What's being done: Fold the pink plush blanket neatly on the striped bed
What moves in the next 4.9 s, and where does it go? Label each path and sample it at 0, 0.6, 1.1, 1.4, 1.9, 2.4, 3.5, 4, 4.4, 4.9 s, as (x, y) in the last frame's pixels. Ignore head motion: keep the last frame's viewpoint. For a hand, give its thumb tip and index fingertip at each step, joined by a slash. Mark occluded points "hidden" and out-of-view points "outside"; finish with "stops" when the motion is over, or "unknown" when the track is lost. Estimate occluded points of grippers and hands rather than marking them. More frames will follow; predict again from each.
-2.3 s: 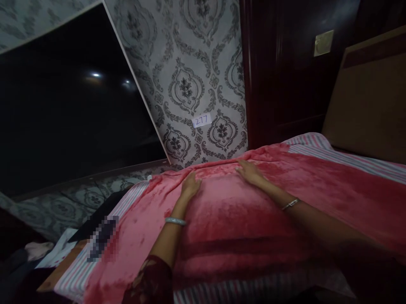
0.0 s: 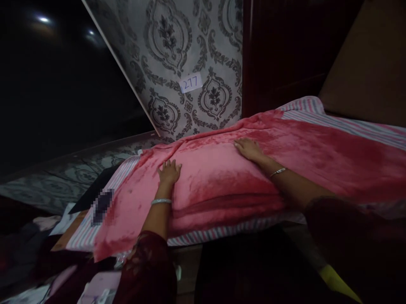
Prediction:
left hand: (180, 164)/(175, 160) (214, 184)/(210, 171) (183, 198)/(181, 187) (192, 195)/(188, 180) (218, 205)/(219, 189) (188, 205)/(191, 193) (232, 203)/(232, 191) (225, 189)/(228, 184) (207, 169)/(200, 160) (192, 173)/(181, 167)
right hand: (235, 144)/(234, 141) (228, 178)/(224, 167) (262, 179)/(257, 168) (267, 178)/(261, 164) (245, 198)/(238, 182) (273, 187)/(264, 177) (218, 175)/(209, 166) (215, 157)/(213, 150) (226, 158)/(226, 150) (227, 157)/(228, 149)

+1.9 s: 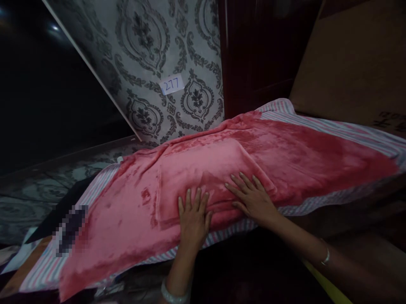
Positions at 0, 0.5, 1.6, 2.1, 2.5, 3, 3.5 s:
left hand: (206, 210)/(207, 193) (174, 215)/(178, 201) (221, 207)/(220, 194) (212, 193)/(215, 187) (193, 173)/(185, 164) (177, 179)/(166, 173) (179, 160)/(174, 156)
right hand: (233, 200)/(225, 184) (257, 186)/(248, 176) (205, 178)/(195, 170) (201, 160)/(199, 153) (212, 161)/(211, 152) (213, 159)/(213, 151) (217, 146)/(217, 143)

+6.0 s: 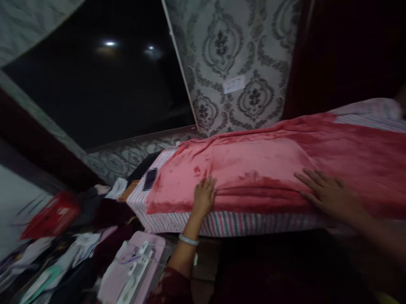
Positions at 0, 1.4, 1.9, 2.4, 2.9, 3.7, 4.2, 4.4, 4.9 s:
left hand: (215, 191)/(216, 180) (246, 201)/(248, 188) (228, 176)/(220, 167) (226, 176)/(219, 167) (221, 176)/(218, 170) (236, 152)/(231, 146) (235, 151)/(231, 145) (235, 151)/(231, 146) (230, 152)/(228, 146)
right hand: (303, 188)/(295, 176) (275, 199)/(267, 185) (290, 176)/(285, 166) (294, 181)/(289, 167) (319, 189)/(309, 174) (270, 145)/(271, 141) unknown

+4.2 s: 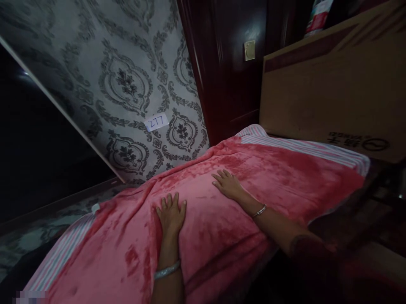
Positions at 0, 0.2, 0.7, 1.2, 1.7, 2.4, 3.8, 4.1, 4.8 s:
left hand: (182, 203)/(176, 194) (182, 203)/(175, 195) (176, 206)/(173, 197) (179, 207)/(175, 198) (186, 205)/(177, 197) (219, 235)/(210, 215) (184, 277)/(179, 254) (188, 273)/(181, 250) (237, 268)/(228, 239)

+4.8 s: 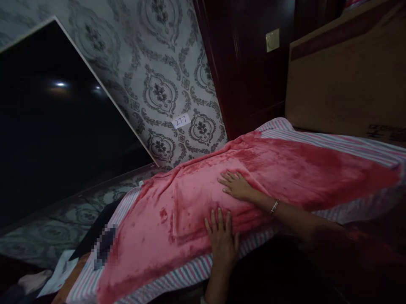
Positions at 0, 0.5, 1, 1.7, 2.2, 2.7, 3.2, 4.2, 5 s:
left hand: (235, 233)/(229, 212) (213, 209)/(210, 196) (213, 210)/(209, 198) (204, 190)/(202, 182) (208, 188)/(204, 180) (183, 201)/(180, 193) (223, 215)/(219, 200) (182, 238)/(185, 218) (244, 217)/(241, 193)
right hand: (223, 190)/(217, 181) (222, 201)/(216, 191) (225, 200)/(220, 190) (219, 182)/(215, 174) (215, 184)/(212, 177) (238, 176)/(237, 169) (225, 210)/(219, 199) (268, 209)/(252, 192) (265, 201)/(254, 188)

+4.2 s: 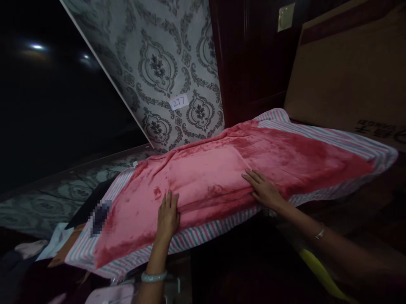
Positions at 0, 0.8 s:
left hand: (173, 213)/(177, 196) (232, 197)/(231, 175)

